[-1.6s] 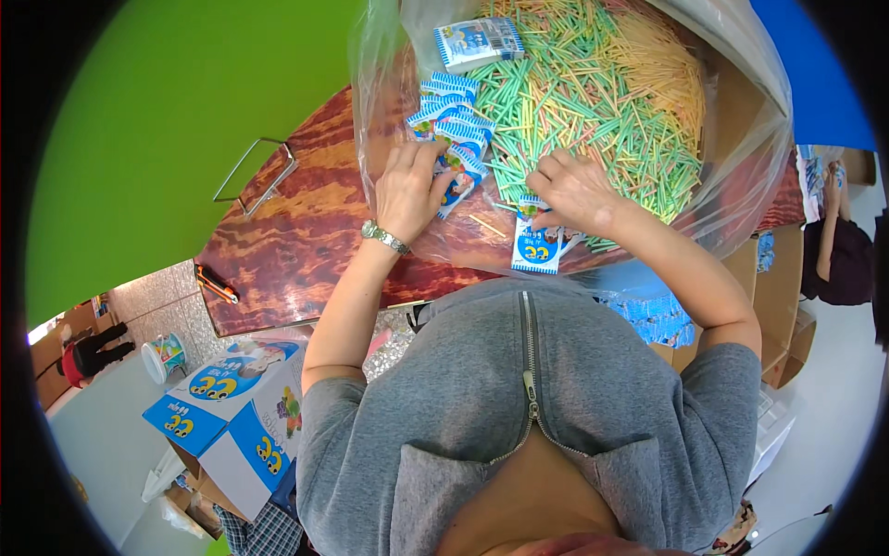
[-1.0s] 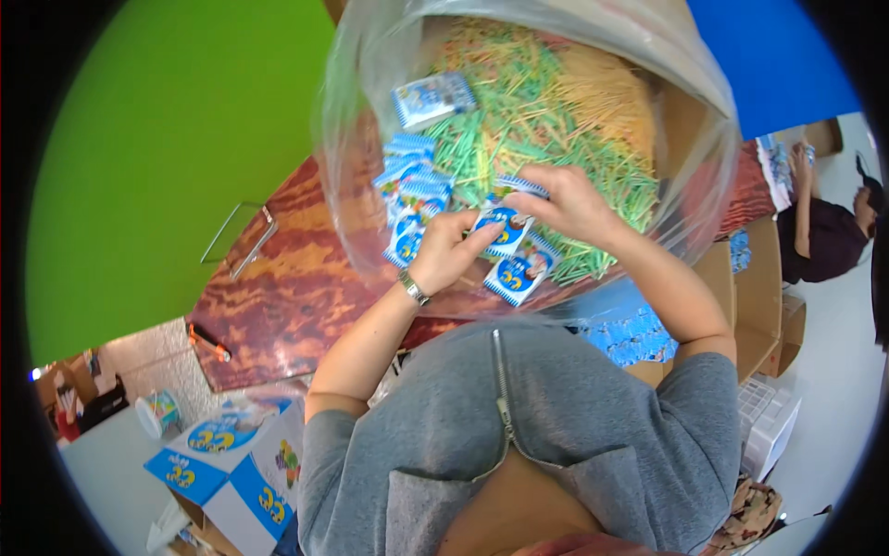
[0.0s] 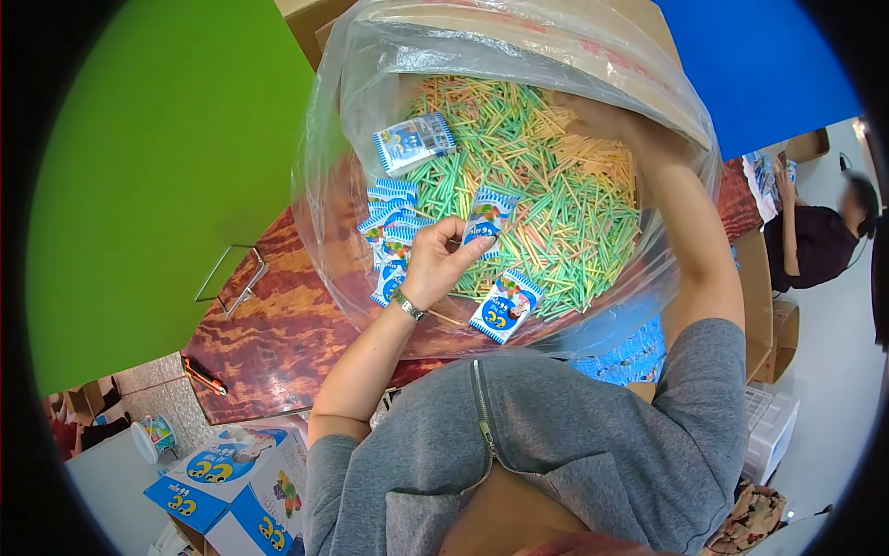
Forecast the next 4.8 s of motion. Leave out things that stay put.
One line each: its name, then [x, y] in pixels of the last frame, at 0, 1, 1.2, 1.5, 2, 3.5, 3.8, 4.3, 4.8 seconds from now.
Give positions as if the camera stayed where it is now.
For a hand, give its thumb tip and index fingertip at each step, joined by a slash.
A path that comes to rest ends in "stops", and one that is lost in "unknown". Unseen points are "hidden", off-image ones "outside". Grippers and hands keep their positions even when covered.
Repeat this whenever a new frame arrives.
blue and white candy packet: [488, 220] [467, 136] [483, 138] [494, 159] [443, 201] [391, 296] [391, 295] [392, 283] [413, 271]
bunch of yellow-orange candy sticks: hidden [539, 147] [532, 189] [522, 196] [503, 170] hidden hidden hidden hidden
left hand: [487, 243]/[473, 247] [476, 145]/[483, 135] [487, 140]/[494, 135] [500, 160]/[507, 157] [460, 199]/[442, 199] [399, 257]/[382, 235] [400, 296]/[383, 275] [412, 271]/[382, 249] [416, 266]/[385, 235]
right hand: [568, 106]/[562, 66] [540, 151]/[544, 168] [524, 187]/[526, 202] [509, 206]/[512, 219] [517, 187]/[532, 177] [446, 261]/[437, 239] [428, 281]/[430, 262] [421, 252]/[408, 242] [517, 275]/[524, 261]

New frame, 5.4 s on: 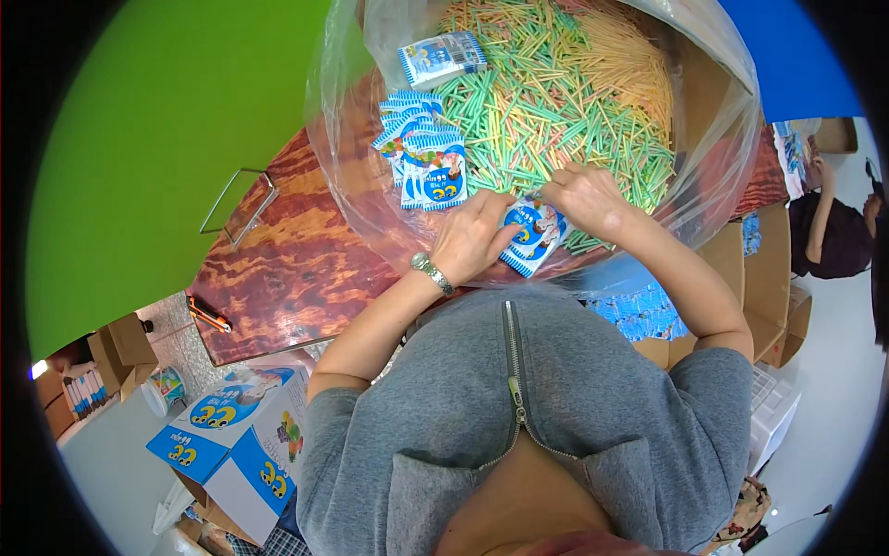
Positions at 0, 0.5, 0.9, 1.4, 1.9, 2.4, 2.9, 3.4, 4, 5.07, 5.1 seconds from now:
blue and white candy packet: [532, 232] [533, 183] [536, 161] [538, 160] [541, 153] [517, 82] [544, 105] [464, 102] [459, 125] [418, 171] [424, 167]
bunch of yellow-orange candy sticks: hidden hidden hidden hidden hidden [580, 77] [555, 74] [517, 72] [477, 100] hidden hidden
left hand: [517, 228]/[512, 199] [527, 191]/[520, 199] [530, 183]/[510, 185] [528, 181]/[513, 186] [525, 177]/[512, 180] [523, 96]/[530, 85] [543, 119]/[545, 115] [463, 123]/[446, 123] [466, 139]/[452, 127] [448, 202]/[438, 193] [451, 204]/[440, 193]
right hand: [551, 207]/[556, 193] [547, 170]/[560, 160] [604, 62]/[602, 52] [638, 34]/[622, 10] [620, 28]/[617, 8] [579, 76]/[568, 90] [556, 143]/[544, 140] [530, 86]/[546, 85] [527, 122]/[501, 78] [548, 184]/[559, 169] [550, 192]/[563, 174]

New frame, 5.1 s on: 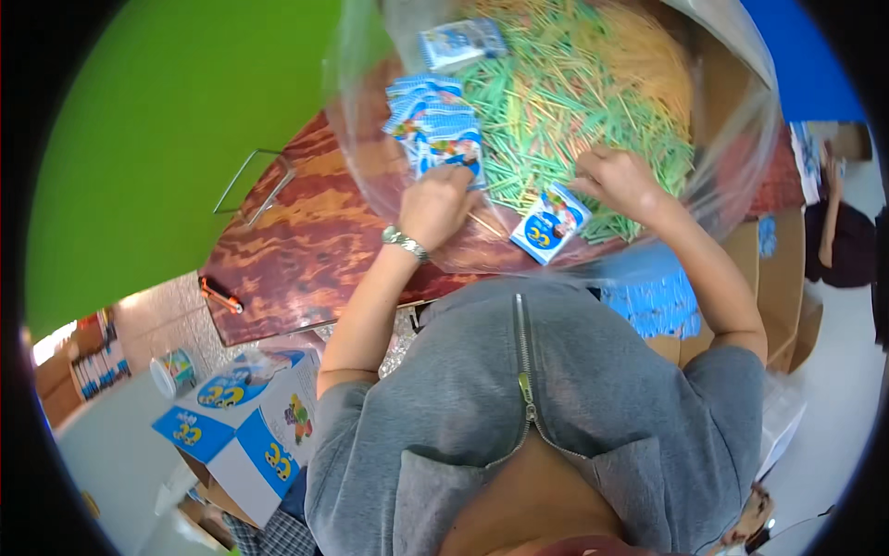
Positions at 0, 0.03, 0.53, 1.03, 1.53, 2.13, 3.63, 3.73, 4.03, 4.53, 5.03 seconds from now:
blue and white candy packet: [550, 224] [550, 224] [559, 229] [562, 196] [570, 147] [560, 148] [536, 105] [536, 106] [523, 113] [528, 117] [513, 128]
bunch of yellow-orange candy sticks: hidden hidden hidden hidden hidden hidden [599, 75] [581, 75] [560, 97] [550, 107] hidden
left hand: [478, 191]/[468, 181] [481, 193]/[470, 182] [500, 205]/[492, 192] [560, 203]/[555, 184] [565, 168]/[551, 169] [557, 165]/[545, 166] [529, 124]/[516, 124] [527, 124]/[512, 122] [524, 127]/[508, 122] [530, 130]/[524, 116] [524, 149]/[517, 129]
right hand: [576, 181]/[588, 168] [578, 189]/[591, 173] [577, 214]/[586, 197] [591, 187]/[589, 175] [587, 129]/[581, 119] [639, 32]/outside [600, 97]/[581, 80] [587, 96]/[570, 75] [578, 112]/[552, 79] [579, 120]/[535, 52] [555, 124]/[525, 76]

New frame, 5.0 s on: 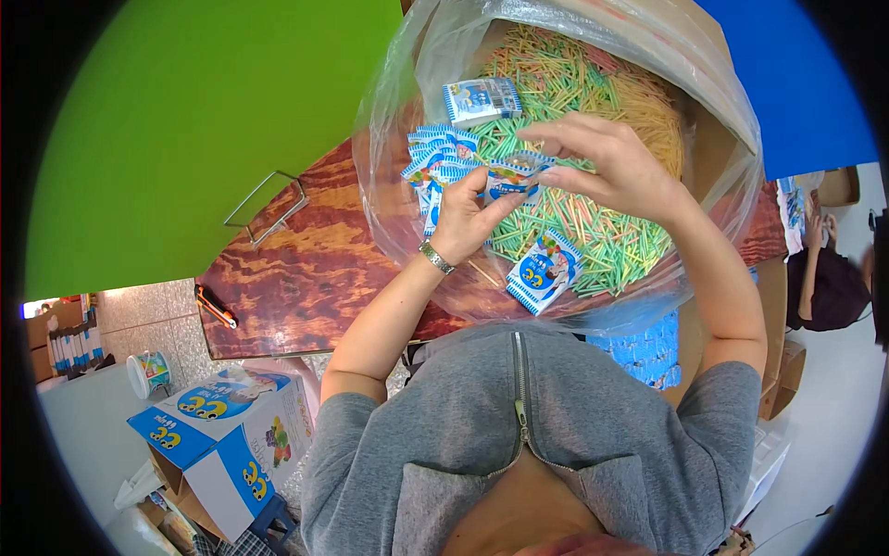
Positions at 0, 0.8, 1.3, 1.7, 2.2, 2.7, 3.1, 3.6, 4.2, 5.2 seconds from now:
blue and white candy packet: [513, 178] [463, 213] [460, 214] [460, 214] [460, 214] [460, 214] [460, 214] hidden hidden hidden
blue and white candy packet: [543, 270] [541, 281] [543, 268] [543, 255] [559, 193] [552, 192] [556, 187] [544, 132] [519, 153] [536, 156]
bunch of pink candy sticks: hidden hidden hidden hidden hidden hidden hidden [588, 162] [586, 139] [556, 143]
left hand: [520, 198]/[514, 178] [474, 236]/[473, 227] [525, 266]/[527, 236] [525, 256]/[519, 246] [551, 212]/[534, 212] [544, 211]/[533, 209] [548, 207]/[536, 206] [542, 140]/[551, 135] [515, 170]/[503, 171] [528, 177]/[521, 160]
right hand: [553, 177]/[530, 130] [555, 248]/[567, 234] [568, 247]/[578, 230] [563, 246]/[575, 229] [583, 162]/[578, 149] [609, 52]/[614, 29] [615, 45]/[619, 21] [584, 152]/[570, 161] [580, 154]/[583, 168] [569, 160]/[570, 136]

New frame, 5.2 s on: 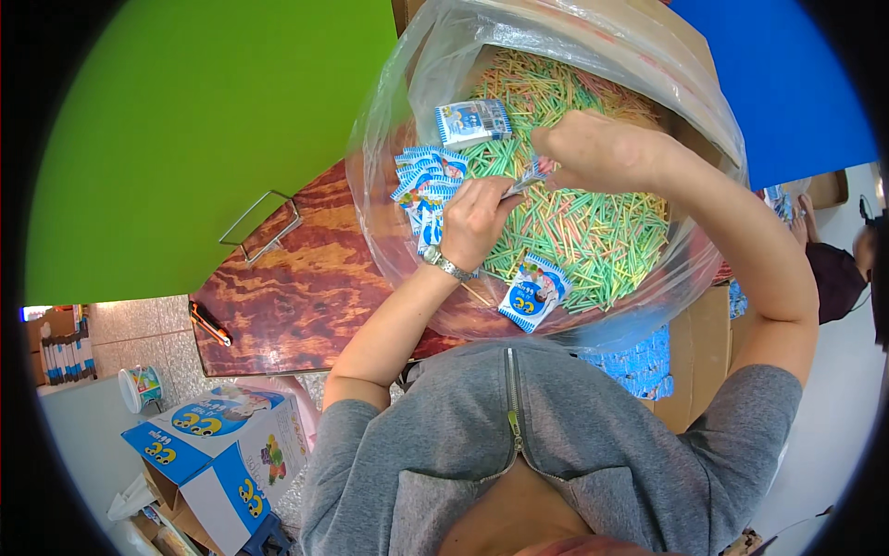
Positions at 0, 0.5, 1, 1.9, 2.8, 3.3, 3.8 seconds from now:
blue and white candy packet: [524, 179] [503, 201] [453, 245] [445, 226] [445, 226] hidden hidden
blue and white candy packet: [535, 292] [535, 292] [529, 286] [534, 198] [535, 192] [517, 189] [520, 191]
left hand: [516, 199]/[509, 183] [507, 221]/[498, 204] [454, 261]/[440, 245] [532, 223]/[514, 223] [533, 214]/[517, 218] [526, 208]/[513, 215] [521, 212]/[510, 216]
right hand: [555, 182]/[556, 159] [545, 180]/[534, 157] [544, 275]/[554, 256] [581, 102]/[574, 93] [630, 59]/[608, 56] [618, 87]/[626, 62] [643, 60]/[623, 35]

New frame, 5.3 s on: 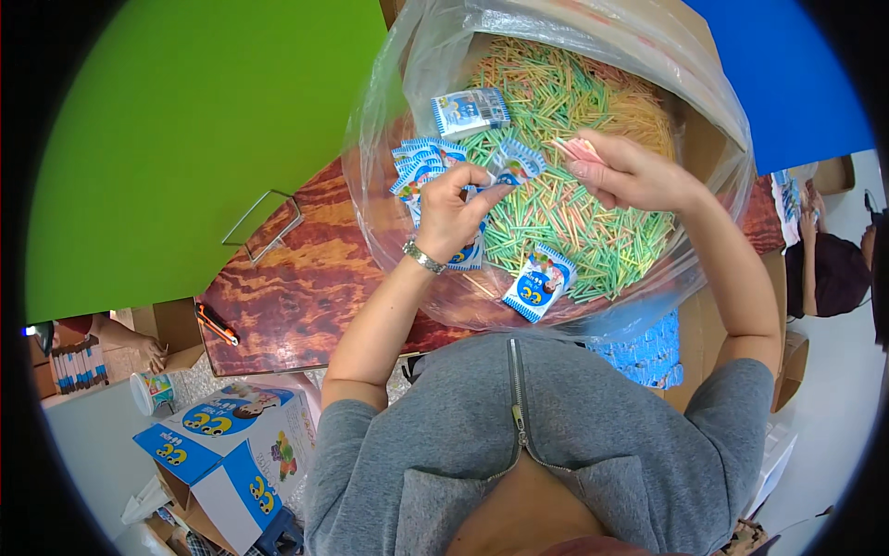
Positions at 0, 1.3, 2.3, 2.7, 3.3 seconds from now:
blue and white candy packet: [510, 167] [503, 179] [451, 233] [460, 223] [460, 223]
blue and white candy packet: [540, 282] [540, 282] [540, 282] [541, 269] [550, 207]
bunch of pink candy sticks: [578, 152] [527, 165] hidden hidden hidden
left hand: [506, 192]/[491, 187] [492, 188]/[490, 176] [470, 270]/[463, 260] [495, 270]/[484, 256] [545, 227]/[533, 228]
right hand: [569, 173]/[574, 172] [547, 180]/[504, 135] [534, 252]/[540, 231] [564, 255]/[564, 241] [560, 197]/[561, 188]

